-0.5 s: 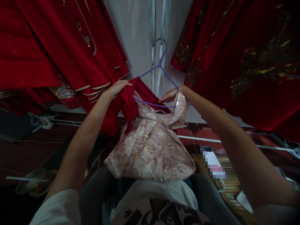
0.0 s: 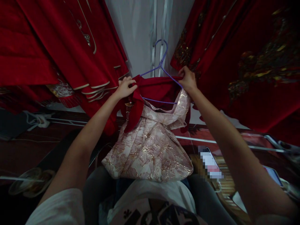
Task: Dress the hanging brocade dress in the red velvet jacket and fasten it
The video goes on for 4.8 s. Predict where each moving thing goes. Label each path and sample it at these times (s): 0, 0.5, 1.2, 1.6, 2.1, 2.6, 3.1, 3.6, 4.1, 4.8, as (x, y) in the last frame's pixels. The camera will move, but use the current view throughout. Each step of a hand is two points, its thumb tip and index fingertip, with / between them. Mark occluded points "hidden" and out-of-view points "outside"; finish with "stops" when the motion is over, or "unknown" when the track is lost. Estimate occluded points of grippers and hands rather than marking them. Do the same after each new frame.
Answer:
red velvet jacket: (152, 91) (160, 92) (160, 90) (159, 97) (158, 97) (158, 98) stops
left hand: (137, 86)/(136, 86) (139, 89)/(138, 89) (134, 91)/(132, 86) (158, 107)/(160, 101) (156, 99)/(152, 97) (156, 103)/(156, 101) (156, 102)/(157, 101) (157, 103)/(158, 102) (154, 99)/(157, 101) (160, 120)/(158, 115)
right hand: (178, 80)/(177, 78) (195, 93)/(198, 87) (186, 91)/(189, 90) (159, 100)/(161, 97) (161, 101)/(164, 94) (160, 98)/(160, 96) (159, 99)/(159, 96) (159, 102)/(158, 98) (159, 111)/(166, 97) (157, 123)/(160, 113)

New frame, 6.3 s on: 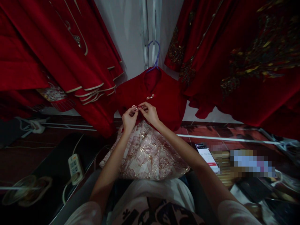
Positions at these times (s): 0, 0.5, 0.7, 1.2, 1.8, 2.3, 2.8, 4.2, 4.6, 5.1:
left hand: (137, 110)/(137, 107) (136, 110)/(137, 108) (133, 112)/(133, 109) (132, 121)/(129, 114) (129, 121)/(128, 118) (142, 129)/(142, 124) (144, 126)/(142, 122) (140, 127)/(140, 125) (143, 127)/(142, 125) (144, 126)/(142, 126)
right hand: (140, 109)/(139, 107) (140, 108)/(139, 107) (141, 109)/(141, 105) (149, 124)/(150, 121) (146, 127)/(148, 126) (144, 128)/(144, 127) (147, 122)/(145, 121) (155, 116)/(156, 114) (146, 124)/(146, 123) (146, 126)/(146, 124)

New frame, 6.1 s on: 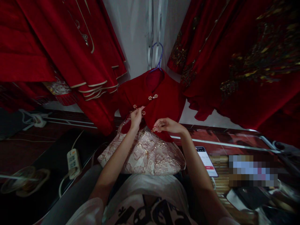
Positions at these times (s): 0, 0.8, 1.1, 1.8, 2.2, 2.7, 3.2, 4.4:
red velvet jacket: (152, 100) (155, 101) (156, 101) (155, 84) (124, 111) (129, 112) stops
pink and gold brocade dress: (144, 148) (144, 148) (144, 148) (144, 148) (147, 136) (147, 137) (146, 141) (147, 139)
left hand: (142, 107)/(145, 106) (155, 97)/(156, 97) (149, 94)/(147, 86) (118, 82)/(120, 77) (117, 107)/(122, 101) (131, 84)/(131, 86) (135, 103)/(134, 105) (158, 105)/(159, 107)
right hand: (157, 131)/(155, 128) (161, 119)/(160, 119) (155, 91)/(151, 88) (178, 81)/(181, 87) (188, 82)/(187, 87) (186, 85)/(185, 85) (180, 110)/(179, 111) (189, 82)/(187, 82)

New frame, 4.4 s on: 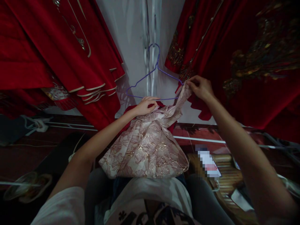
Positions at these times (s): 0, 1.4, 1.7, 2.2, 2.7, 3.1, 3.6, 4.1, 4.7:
red velvet jacket: (128, 114) (128, 114) (128, 114) (128, 114) (126, 119) (126, 119) (117, 103) (131, 106) (126, 103)
left hand: (156, 106)/(158, 108) (120, 91)/(122, 92) (123, 86)/(125, 87) (131, 85)/(131, 87) (131, 113)/(132, 108) (123, 116)/(120, 116) (124, 80)/(123, 81) (138, 80)/(137, 83) (131, 77)/(130, 80)
right hand: (187, 82)/(186, 82) (182, 81)/(181, 83) (182, 81)/(180, 82) (182, 81)/(181, 81) (182, 81)/(181, 82) (182, 81)/(183, 85) (183, 80)/(183, 83) (180, 81)/(182, 87) unknown

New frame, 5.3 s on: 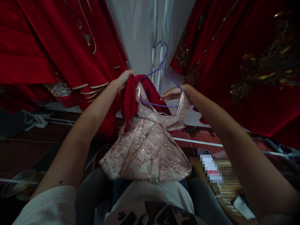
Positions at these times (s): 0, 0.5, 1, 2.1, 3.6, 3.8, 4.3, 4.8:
red velvet jacket: (134, 97) (154, 90) (164, 91) (157, 100) (156, 101) (156, 102) stops
left hand: (136, 75)/(139, 79) (138, 77)/(137, 82) (144, 89)/(143, 88) (152, 104)/(150, 102) (152, 104)/(154, 103) (152, 111)/(156, 112) (144, 111)/(141, 110) (142, 112)/(139, 109)
right hand: (161, 98)/(161, 102) (174, 82)/(178, 79) (197, 91)/(202, 88) (155, 104)/(157, 100) (157, 111)/(162, 98) (164, 110)/(164, 105) (157, 113)/(158, 110) (148, 113)/(150, 109)

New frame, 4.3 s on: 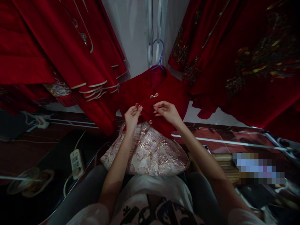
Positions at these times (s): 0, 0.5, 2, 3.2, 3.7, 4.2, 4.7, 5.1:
left hand: (142, 108)/(139, 107) (140, 109)/(137, 106) (137, 106)/(137, 104) (138, 117)/(136, 112) (144, 122)/(143, 119) (145, 122)/(145, 119) stops
right hand: (155, 109)/(155, 106) (146, 110)/(148, 106) (143, 106)/(141, 104) (155, 121)/(156, 118) (151, 121)/(152, 119) (149, 120)/(148, 119) stops

